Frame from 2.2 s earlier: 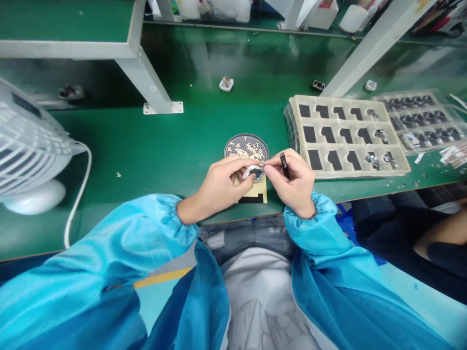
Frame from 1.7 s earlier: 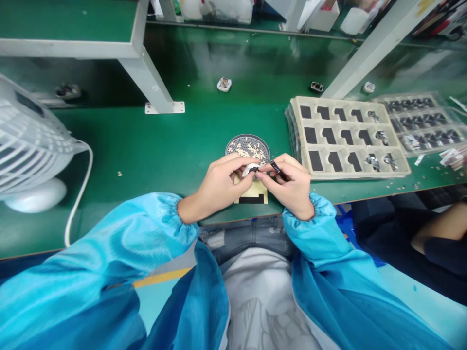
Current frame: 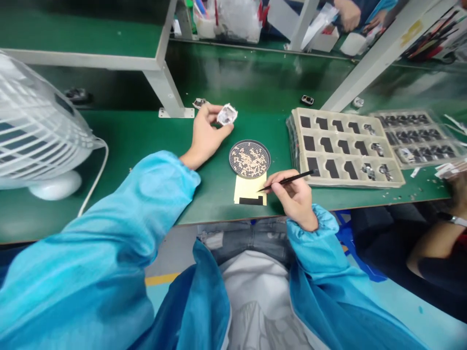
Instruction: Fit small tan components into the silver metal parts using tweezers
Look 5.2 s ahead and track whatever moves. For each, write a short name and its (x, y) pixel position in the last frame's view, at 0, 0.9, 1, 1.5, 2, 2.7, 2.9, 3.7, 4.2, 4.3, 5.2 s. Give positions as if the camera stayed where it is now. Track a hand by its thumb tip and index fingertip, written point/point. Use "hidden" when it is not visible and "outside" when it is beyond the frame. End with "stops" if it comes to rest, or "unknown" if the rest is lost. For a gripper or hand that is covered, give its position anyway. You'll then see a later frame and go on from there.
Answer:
black tweezers: (286, 181) (283, 175) (290, 175) (295, 185) (296, 186) (295, 185) (302, 185) (304, 173) (360, 169) (424, 144) (343, 124)
silver-white metal housing: (227, 115) (257, 180) (256, 180) (260, 179) (260, 179) (259, 179) (261, 176) (267, 174) (289, 163) (285, 162) (270, 173)
left hand: (238, 125)/(226, 111) (260, 184)/(262, 178) (260, 183)/(261, 177) (260, 181)/(260, 174) (260, 180)/(260, 175) (261, 180)/(260, 175) (262, 180)/(262, 172) (262, 168)/(265, 169) (260, 168)/(262, 157) (262, 173)/(261, 156) (267, 171)/(259, 170)
right hand: (273, 186)/(274, 183) (269, 184)/(270, 183) (276, 182)/(276, 182) (276, 184)/(278, 182) (277, 185)/(278, 182) (277, 185)/(278, 182) (279, 186)/(282, 182) (288, 177)/(290, 176) (363, 163)/(343, 164) (407, 135)/(381, 136) (328, 132)/(326, 128)

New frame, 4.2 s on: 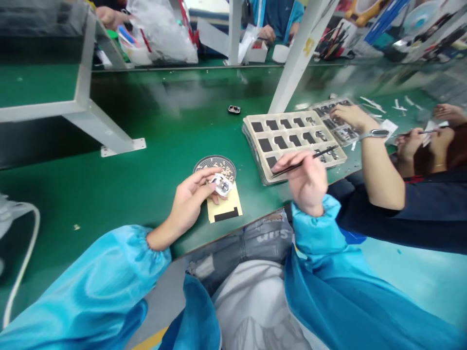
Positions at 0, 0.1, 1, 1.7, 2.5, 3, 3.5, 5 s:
black tweezers: (304, 161) (341, 130) (281, 127) (260, 182) (250, 182) (249, 180) (250, 179) (247, 182)
silver-white metal housing: (222, 185) (218, 184) (219, 192) (224, 210) (226, 186) stops
small screen module: hidden hidden (273, 142) (231, 191) (227, 189) (228, 189) (229, 189) hidden
left hand: (222, 183)/(223, 171) (226, 187)/(223, 171) (228, 185)/(224, 184) (233, 192)/(226, 207) (220, 187)/(228, 175) (228, 194)/(231, 176) (231, 196)/(232, 178) (226, 192)/(230, 182)
right hand: (304, 156)/(291, 160) (328, 125)/(313, 129) (272, 136)/(271, 132) (235, 189)/(236, 172) (230, 194)/(237, 195) (233, 192)/(239, 196) (233, 189)/(242, 195) (225, 194)/(233, 187)

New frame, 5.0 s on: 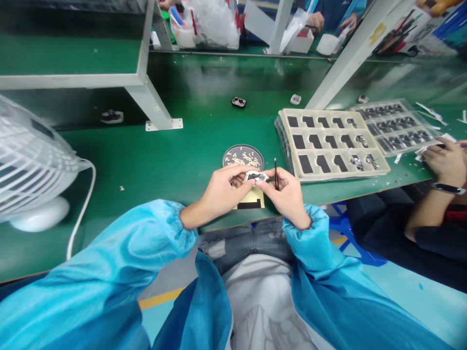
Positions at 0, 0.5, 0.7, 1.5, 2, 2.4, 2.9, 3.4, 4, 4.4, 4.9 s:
black tweezers: (277, 175) (283, 173) (277, 180) (274, 177) (270, 176) (269, 175) (270, 168) (277, 174) (280, 180) stops
silver-white metal housing: (256, 178) (253, 178) (252, 177) (248, 177) (245, 175) (245, 175) (229, 151) (205, 111) (189, 111) (177, 111) (177, 111)
black metal housing: (239, 102) (239, 102) (239, 102) (239, 102) (239, 102) (239, 102) (239, 102) (239, 102) (223, 106) (255, 179) (255, 182)
left hand: (255, 181)/(259, 172) (251, 180)/(258, 170) (251, 180)/(258, 169) (247, 179)/(258, 169) (246, 177)/(256, 166) (246, 177)/(256, 166) (229, 155)/(235, 142) (204, 113)/(202, 102) (225, 116)/(218, 105) (250, 188)/(257, 170) (252, 189)/(260, 174)
right hand: (254, 183)/(260, 177) (265, 174)/(265, 172) (260, 181)/(260, 179) (255, 180)/(258, 177) (253, 178)/(255, 173) (253, 177)/(254, 177) (255, 171)/(254, 169) (275, 173)/(264, 174) (265, 186)/(266, 184) (269, 188)/(270, 188) (268, 187)/(269, 188)

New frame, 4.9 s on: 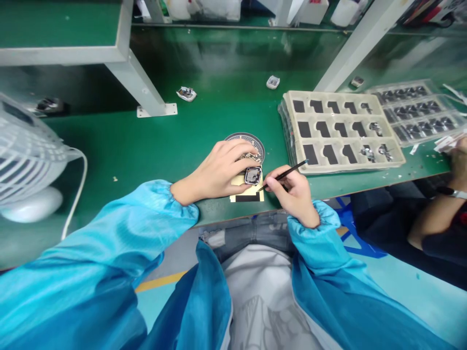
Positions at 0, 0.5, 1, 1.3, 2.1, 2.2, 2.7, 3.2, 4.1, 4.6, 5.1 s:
black tweezers: (283, 175) (311, 163) (307, 172) (294, 173) (292, 171) (292, 171) (290, 172) (419, 123) (315, 147) (278, 157) (278, 155)
black metal housing: (252, 175) (248, 162) (242, 160) (244, 163) (241, 162) (241, 162) (239, 159) (275, 149) (265, 165) (245, 159) (248, 157)
small screen module: hidden hidden hidden hidden hidden hidden hidden hidden (284, 157) (250, 165) (251, 161)
left hand: (251, 181)/(260, 166) (247, 175)/(254, 153) (248, 165)/(248, 157) (247, 164)/(250, 158) (248, 161)/(251, 155) (248, 160)/(251, 154) (242, 151)/(249, 148) (244, 158)/(241, 134) (247, 155)/(253, 154) (246, 158)/(252, 149) (252, 170)/(253, 147)
right hand: (268, 180)/(270, 180) (293, 163)/(295, 164) (282, 171)/(284, 169) (267, 171)/(269, 169) (267, 171)/(268, 169) (266, 171)/(267, 169) (264, 174)/(265, 173) (398, 124)/(391, 129) (292, 156)/(291, 147) (257, 164)/(258, 168) (257, 161)/(260, 168)

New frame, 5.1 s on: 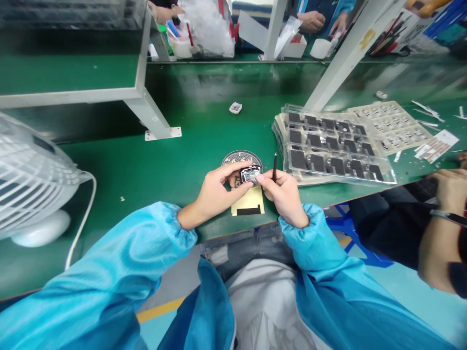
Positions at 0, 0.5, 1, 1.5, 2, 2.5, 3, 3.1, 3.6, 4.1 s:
black tweezers: (275, 169) (274, 170) (270, 175) (270, 176) (271, 184) (260, 171) (262, 182) (263, 181) (289, 179) (285, 188)
black metal housing: (250, 175) (251, 177) (251, 180) (252, 179) (245, 179) (228, 157) (201, 118) (199, 118) (188, 118) (173, 119)
silver-white metal housing: (236, 108) (236, 108) (236, 108) (236, 108) (236, 108) (236, 108) (236, 108) (236, 108) (218, 111) (235, 164)
left hand: (253, 184)/(252, 163) (254, 184)/(254, 166) (254, 184)/(252, 175) (252, 182)/(252, 174) (246, 182)/(253, 175) (228, 159)/(233, 152) (200, 119)/(200, 111) (205, 112)/(198, 101) (220, 119)/(211, 104) (233, 151)/(240, 153)
right hand: (257, 176)/(259, 181) (254, 180)/(260, 171) (250, 184)/(257, 180) (250, 184)/(256, 179) (252, 184)/(253, 180) (251, 174)/(252, 175) (256, 183)/(253, 181) (257, 183)/(254, 182) (281, 182)/(271, 191) (270, 192)/(272, 192)

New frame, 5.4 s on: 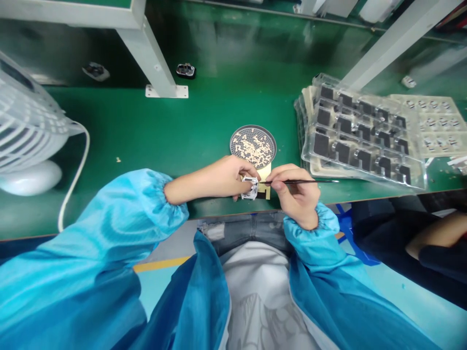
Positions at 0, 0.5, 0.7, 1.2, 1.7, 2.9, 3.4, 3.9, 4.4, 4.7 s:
black tweezers: (298, 182) (290, 182) (298, 181) (291, 183) (429, 156) hidden hidden hidden hidden hidden
silver-white metal housing: (250, 188) (249, 186) (249, 187) (251, 189) (262, 189) (267, 225) (259, 225) (251, 212) stops
right hand: (273, 182)/(275, 183) (267, 184)/(267, 184) (270, 186)/(272, 183) (274, 189)/(275, 188) (408, 161)/(412, 151) unknown

